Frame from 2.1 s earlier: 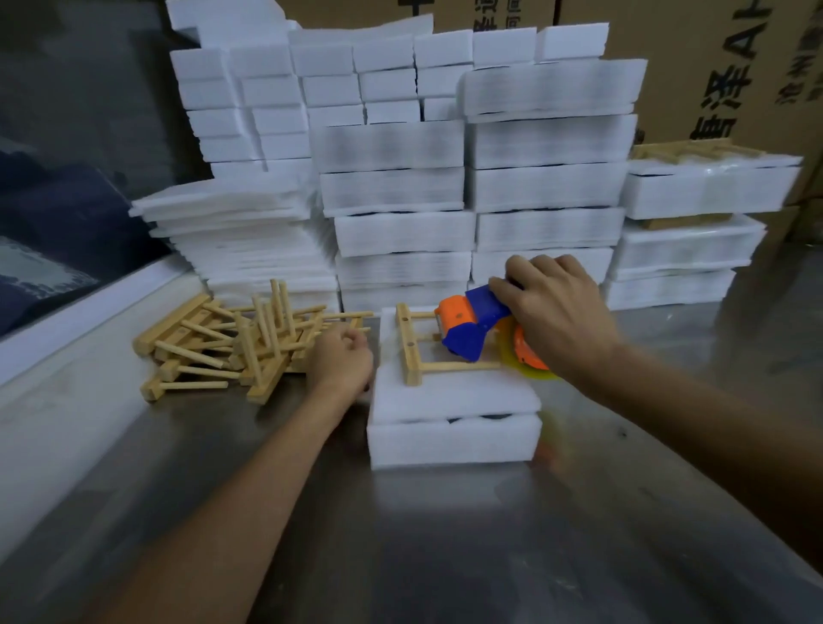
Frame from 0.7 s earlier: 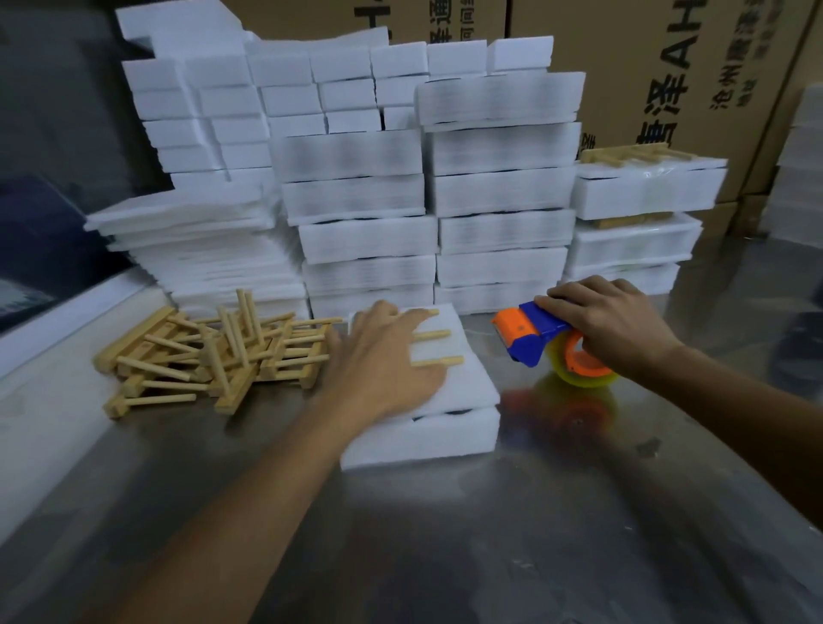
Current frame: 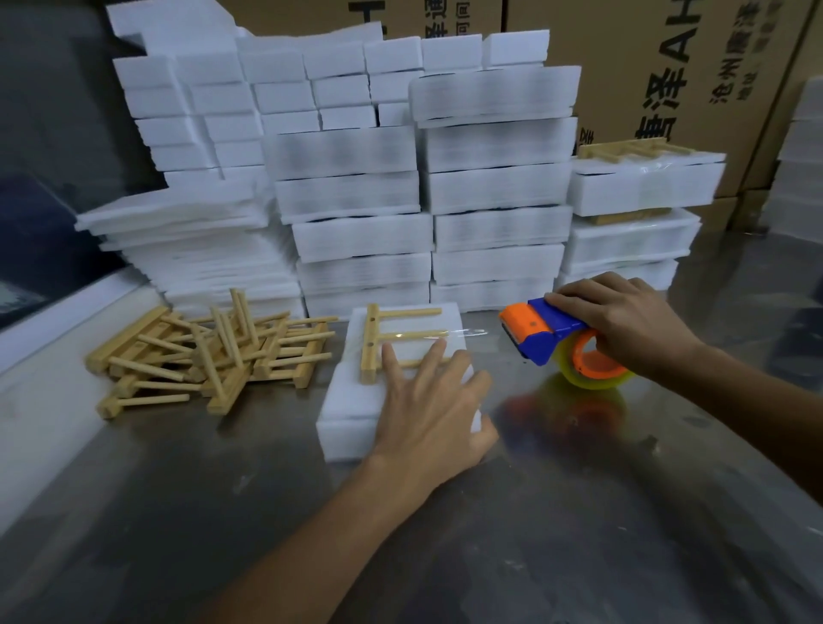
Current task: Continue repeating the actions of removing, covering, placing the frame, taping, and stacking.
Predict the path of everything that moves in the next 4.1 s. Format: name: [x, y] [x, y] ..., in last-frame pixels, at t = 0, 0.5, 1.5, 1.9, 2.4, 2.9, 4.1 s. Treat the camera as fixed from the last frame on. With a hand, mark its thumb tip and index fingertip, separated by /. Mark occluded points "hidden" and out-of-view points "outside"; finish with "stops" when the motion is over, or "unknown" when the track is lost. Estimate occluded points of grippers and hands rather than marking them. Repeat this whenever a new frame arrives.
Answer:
blue and orange tape dispenser: [566, 341] [535, 353] [535, 336] [571, 335] [554, 339] stops
white foam package with wooden rack on top: [396, 380] [385, 374] [376, 345] [397, 359] stops
left hand: [474, 421]/[465, 398] [429, 450]/[464, 370] [424, 385]/[416, 329] [451, 421]/[467, 359] [457, 420]/[476, 358] [457, 425]/[478, 364] [463, 427]/[482, 357]
right hand: [605, 334]/[552, 292] [545, 327]/[508, 310] [537, 309]/[507, 297] [569, 328]/[565, 311] [543, 320]/[553, 314] [540, 327]/[549, 303] [478, 318]/[499, 318]

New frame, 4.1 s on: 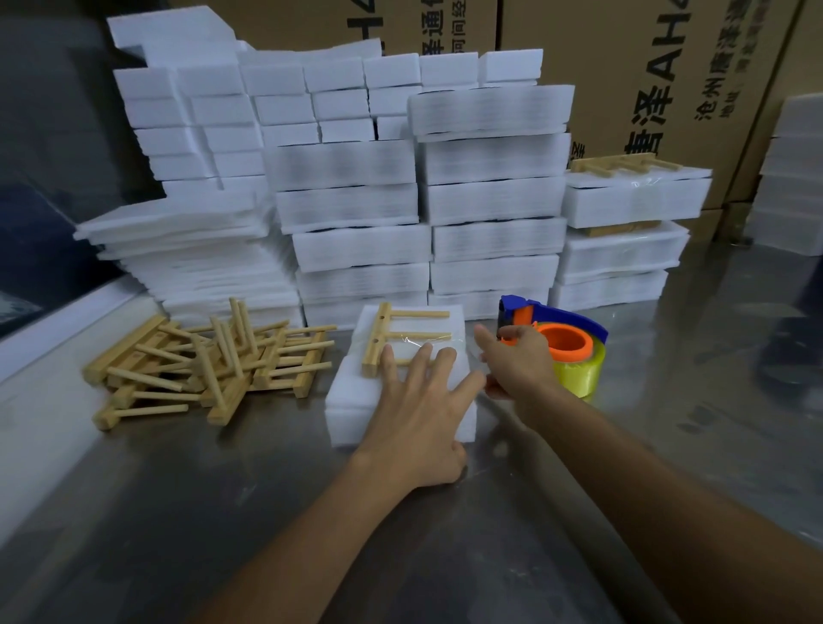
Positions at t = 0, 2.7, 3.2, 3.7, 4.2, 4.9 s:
white foam package with wooden rack on top: [403, 373] hidden [423, 374] [414, 397] [399, 340] [444, 307]

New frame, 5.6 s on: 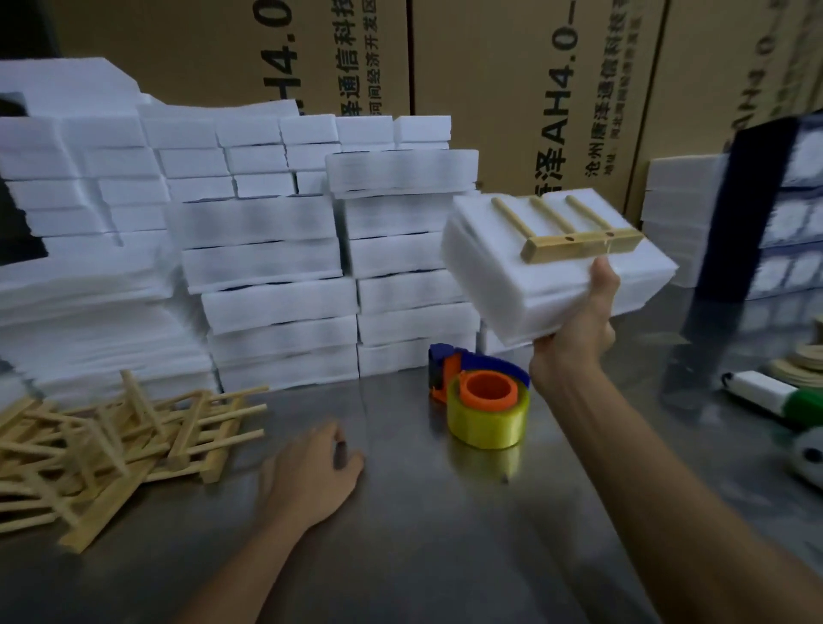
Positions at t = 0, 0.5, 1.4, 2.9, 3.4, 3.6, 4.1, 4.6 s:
white foam package with wooden rack on top: [557, 262] [570, 190] [542, 200] stops
white foam tray with six glass cups: [403, 171] [403, 171] [403, 171] [400, 173] [347, 202] [300, 330] [312, 443] [329, 457]
left hand: [360, 443]/[342, 444] [364, 415]/[339, 421] [364, 412]/[339, 411] [362, 414]/[338, 415] [349, 408]/[339, 423] [261, 428]/[286, 438] [251, 413]/[280, 398] [234, 452]/[231, 445]
right hand: [586, 257]/[571, 280] [578, 166]/[573, 205] [537, 178]/[546, 213] [418, 193]/[412, 152] [405, 243]/[400, 184] [384, 333]/[371, 279] [361, 437]/[357, 374] [385, 399]/[372, 410]

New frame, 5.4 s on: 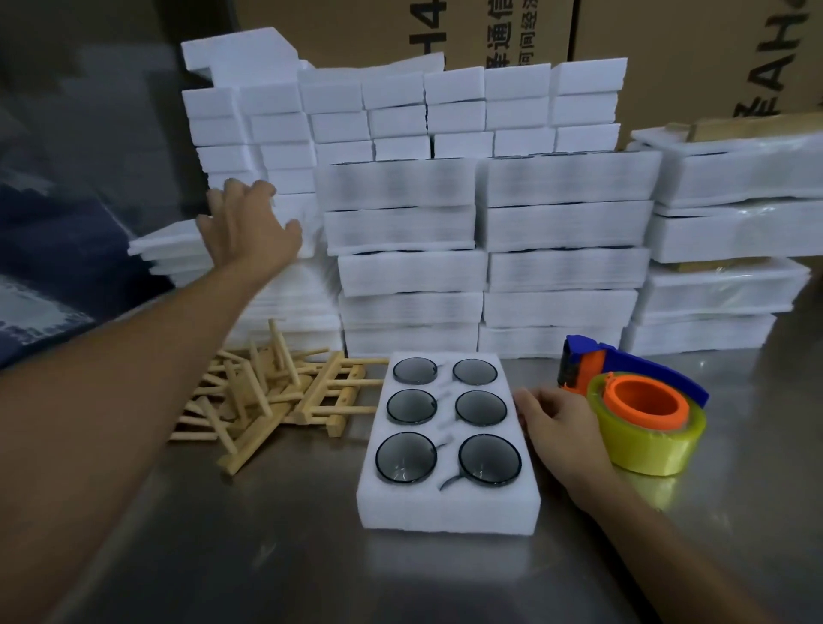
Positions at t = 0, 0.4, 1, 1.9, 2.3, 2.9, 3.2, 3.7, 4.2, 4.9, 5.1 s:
thin white foam sheet: [212, 235] [222, 231] [313, 245] [450, 408] [445, 421] [454, 402] [450, 404] [449, 401] [447, 399] [458, 410] [458, 410]
wooden three-peg rack: [334, 385] [334, 385] [334, 385] [334, 385] [334, 385] [334, 385] [334, 385] [334, 385] [327, 389] [440, 366] [442, 370]
left hand: [295, 220]/[272, 194] [267, 224]/[263, 226] [294, 282]/[306, 256] [367, 424]/[401, 403] [398, 424]/[402, 392] [395, 408]/[392, 369] [384, 418]/[397, 381] [357, 400]/[379, 387] [335, 416]/[338, 406] [483, 381]/[478, 383] [490, 392]/[474, 397]
right hand: [520, 390]/[510, 414] [522, 389]/[513, 413] [522, 389]/[511, 412] [515, 420]/[499, 388] [501, 407]/[501, 396] [506, 395]/[503, 372] [504, 397]/[496, 371] [505, 395]/[497, 369] [504, 397]/[498, 371] [500, 396]/[498, 367] [500, 394]/[499, 362]

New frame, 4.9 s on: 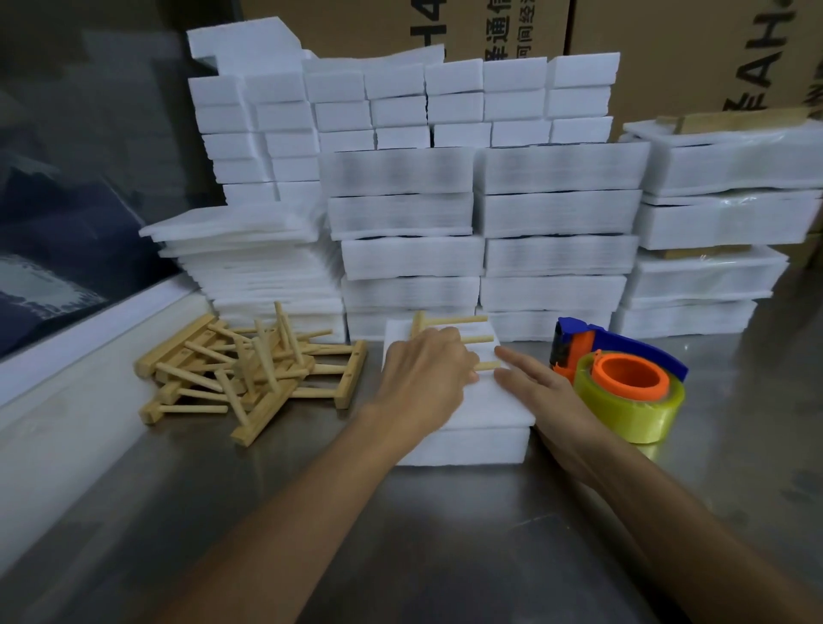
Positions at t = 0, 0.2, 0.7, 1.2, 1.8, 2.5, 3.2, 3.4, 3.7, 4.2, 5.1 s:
blue and orange tape dispenser: [621, 380] [621, 380] [621, 380] [621, 380] [621, 380] [621, 380] [621, 380] [614, 380] [610, 383] [540, 293] [491, 309]
left hand: [480, 354]/[474, 357] [485, 364]/[470, 370] [444, 372]/[431, 373] [464, 361]/[432, 381] [459, 371]/[432, 357] [457, 369]/[429, 355] [456, 367]/[428, 338] [456, 366]/[428, 338] [458, 368]/[429, 340] [418, 272]/[427, 310] [422, 287]/[438, 292]
right hand: [495, 370]/[493, 345] [495, 368]/[495, 339] [494, 360]/[486, 342] [496, 373]/[483, 335] [495, 382]/[489, 348] [494, 378]/[487, 351] [585, 325]/[572, 300] [614, 359]/[615, 322] [619, 364]/[625, 351] [572, 285]/[559, 249] [535, 308]/[514, 270]

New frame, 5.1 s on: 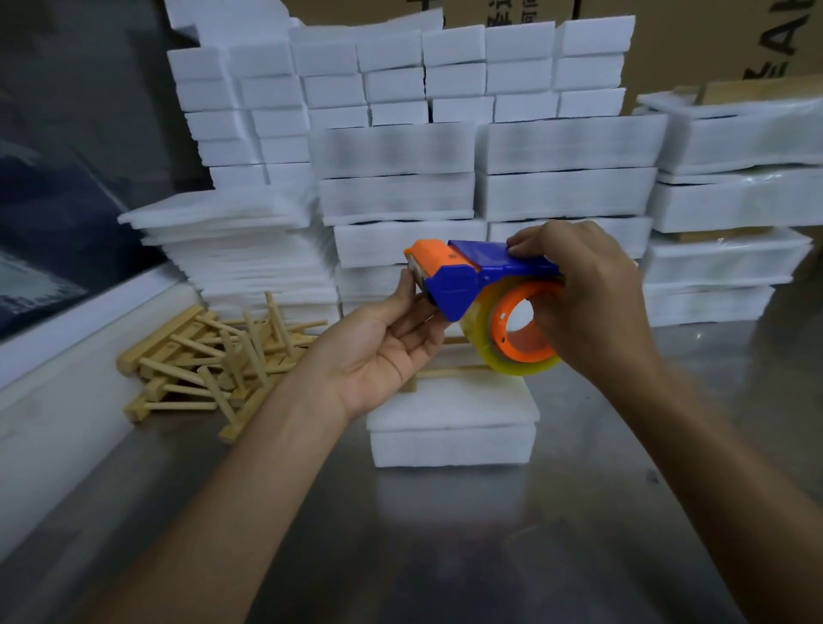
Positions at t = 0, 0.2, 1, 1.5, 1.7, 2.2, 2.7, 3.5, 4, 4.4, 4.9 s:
blue and orange tape dispenser: [495, 301] [497, 303] [487, 300] [524, 305] [509, 311] [497, 322] [488, 329] [494, 327] [507, 327] [516, 321] [555, 319]
white foam tray with six glass cups: [453, 444] [453, 444] [453, 444] [453, 444] [453, 444] [453, 444] [453, 444] [453, 444] [459, 434] [432, 431] [390, 419]
thin white foam sheet: [453, 390] [453, 390] [453, 390] [453, 390] [453, 390] [453, 390] [453, 390] [453, 390] [461, 373] [438, 360] [402, 347]
wooden three-peg rack: [431, 360] [431, 360] [431, 360] [431, 360] [431, 360] [431, 360] [431, 360] [431, 360] [439, 335] [425, 329] [394, 315]
left hand: [418, 276]/[436, 282] [426, 290]/[439, 289] [395, 283]/[411, 295] [337, 314]/[349, 320] [335, 331]/[346, 337] [355, 372]/[363, 383] [378, 356]/[373, 370] [364, 366]/[365, 368] [427, 311]/[437, 360] [429, 355]/[428, 363] [386, 333]/[390, 339]
right hand: [542, 298]/[519, 256] [546, 300]/[521, 260] [543, 297]/[515, 259] [583, 309]/[551, 268] [567, 303]/[534, 274] [544, 309]/[519, 289] [535, 303]/[512, 292] [546, 314]/[519, 292] [553, 304]/[523, 288] [560, 313]/[532, 288] [606, 327]/[576, 294]

